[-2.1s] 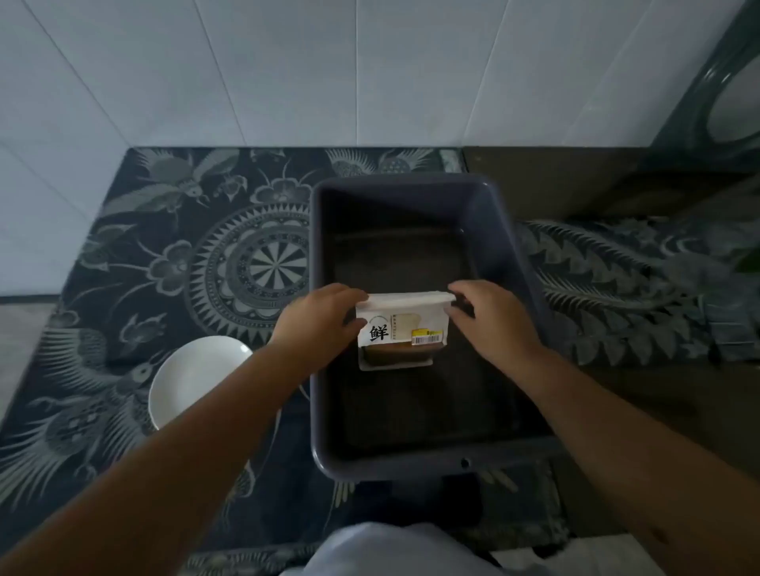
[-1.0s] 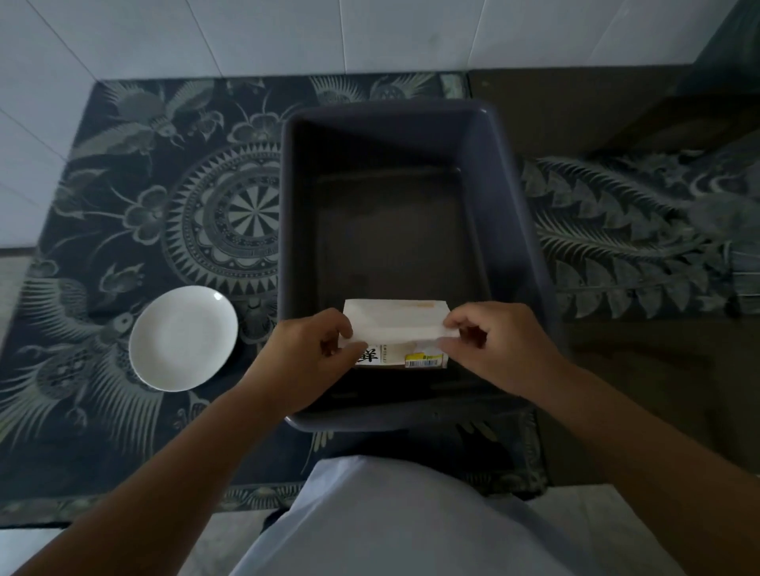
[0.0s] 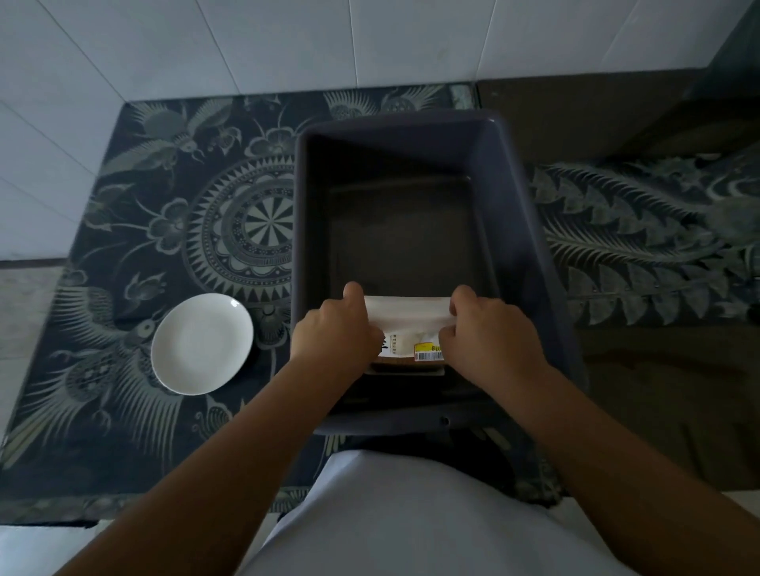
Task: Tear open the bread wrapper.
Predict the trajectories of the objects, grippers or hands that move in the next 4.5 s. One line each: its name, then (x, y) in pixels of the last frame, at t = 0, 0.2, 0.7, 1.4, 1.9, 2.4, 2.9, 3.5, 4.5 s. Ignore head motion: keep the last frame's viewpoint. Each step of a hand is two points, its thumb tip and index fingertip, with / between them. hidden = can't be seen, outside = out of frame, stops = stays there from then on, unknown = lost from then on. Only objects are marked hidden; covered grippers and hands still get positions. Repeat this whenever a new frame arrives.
white paper bread bag: (408, 335) (408, 334) (408, 335) (409, 335) (409, 335) (408, 335) (407, 320) (412, 290) (412, 302)
left hand: (362, 321)/(355, 304) (357, 319)/(355, 302) (360, 325)/(352, 303) (347, 321)/(350, 302) (361, 324)/(358, 313) (358, 301)/(365, 295) (364, 271)/(363, 284) (373, 244)/(377, 252) (396, 254)/(393, 268)
right hand: (446, 323)/(456, 314) (462, 328)/(457, 309) (473, 327)/(467, 310) (475, 316)/(474, 301) (468, 310)/(464, 298) (454, 306)/(453, 297) (441, 300)/(446, 276) (447, 237)/(448, 245) (444, 287)/(442, 283)

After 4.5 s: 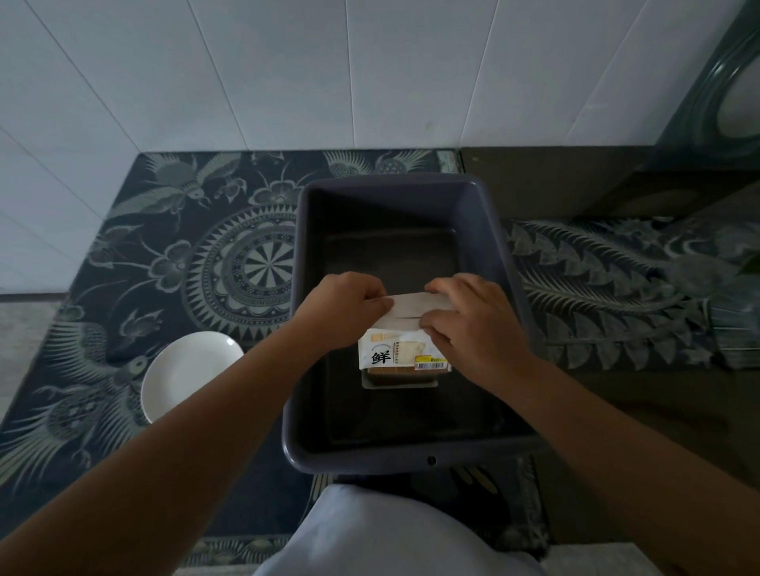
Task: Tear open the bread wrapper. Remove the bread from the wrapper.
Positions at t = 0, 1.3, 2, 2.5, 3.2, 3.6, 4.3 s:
stack of brown bread slices: hidden (389, 347) (389, 347) (361, 337) (357, 336) (360, 337) (361, 327)
left hand: (388, 298)/(385, 311) (385, 358)/(387, 320) (387, 369)/(378, 264) (361, 387)/(359, 359) (337, 398)/(359, 366) (338, 399)/(354, 368) (350, 379)/(373, 353)
right hand: (432, 329)/(430, 326) (423, 365)/(431, 350) (385, 350)/(395, 339) (382, 353)/(386, 334) (380, 337)/(383, 336) (379, 326)/(380, 325) (385, 324)/(388, 321)

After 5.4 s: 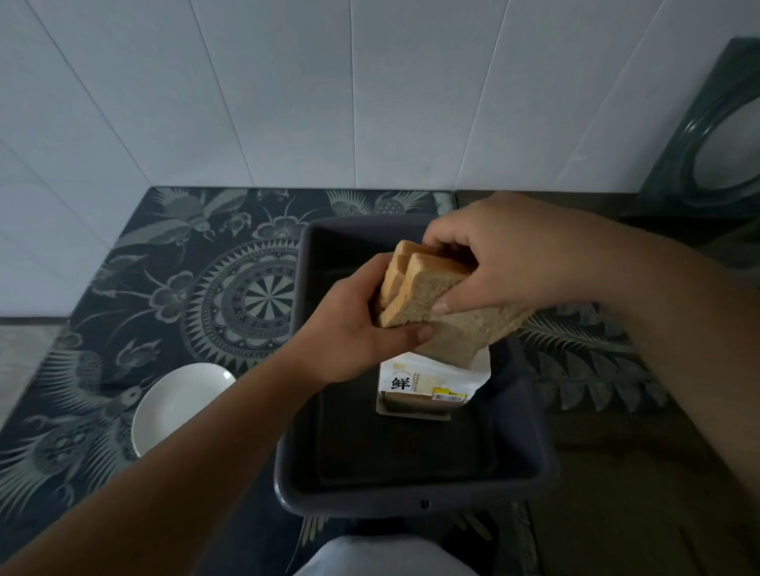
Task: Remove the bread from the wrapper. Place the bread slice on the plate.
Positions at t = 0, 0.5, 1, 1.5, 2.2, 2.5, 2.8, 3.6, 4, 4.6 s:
stack of brown bread slices: (445, 306) (336, 359) (189, 458) (174, 424) (184, 377) (188, 378) (184, 379) (173, 376) (174, 376) (169, 384)
left hand: (428, 332)/(422, 278) (317, 361)/(330, 341) (165, 459)/(188, 447) (144, 422)/(156, 407) (160, 389)/(170, 364) (164, 393)/(168, 365) (162, 390)/(168, 367) (139, 391)/(161, 376) (139, 387)/(163, 378) (138, 400)/(161, 384)
right hand: (425, 311)/(422, 274) (415, 281)/(404, 269) (206, 441)/(218, 410) (198, 414)/(214, 404) (199, 388)/(222, 364) (192, 391)/(217, 367) (189, 392)/(210, 369) (184, 391)/(199, 368) (187, 386)/(208, 367) (182, 390)/(197, 372)

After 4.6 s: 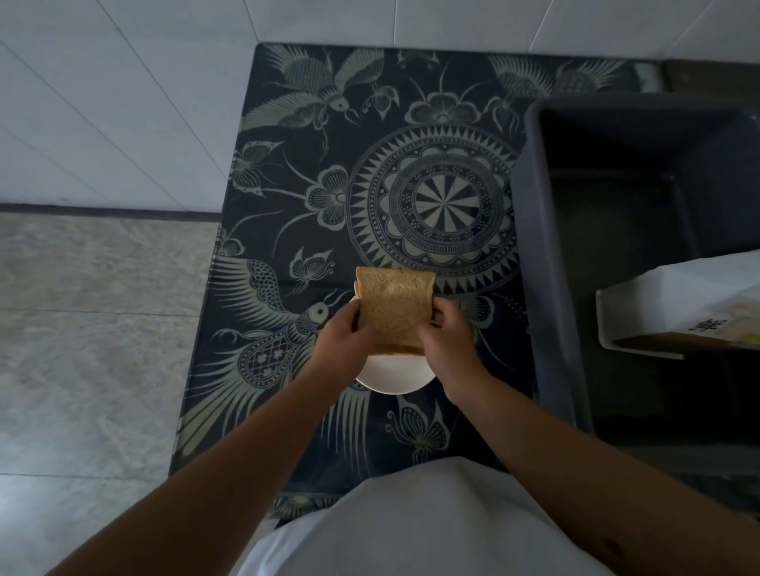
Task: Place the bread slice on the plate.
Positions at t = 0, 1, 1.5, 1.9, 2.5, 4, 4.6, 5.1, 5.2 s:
stack of brown bread slices: (394, 310) (398, 319) (396, 332) stops
left hand: (376, 329)/(380, 308) (380, 346)/(362, 311) (367, 356)/(364, 339) (360, 368)/(361, 350) (374, 349)/(375, 326) (379, 349)/(373, 326) (384, 354)/(382, 321) (360, 358)/(363, 345) (360, 362)/(363, 350)
right hand: (412, 318)/(418, 297) (415, 333)/(425, 311) (426, 357)/(428, 337) (422, 368)/(426, 352) (416, 339)/(420, 320) (422, 344)/(426, 326) (415, 354)/(418, 328) (430, 363)/(430, 338) (429, 365)/(430, 341)

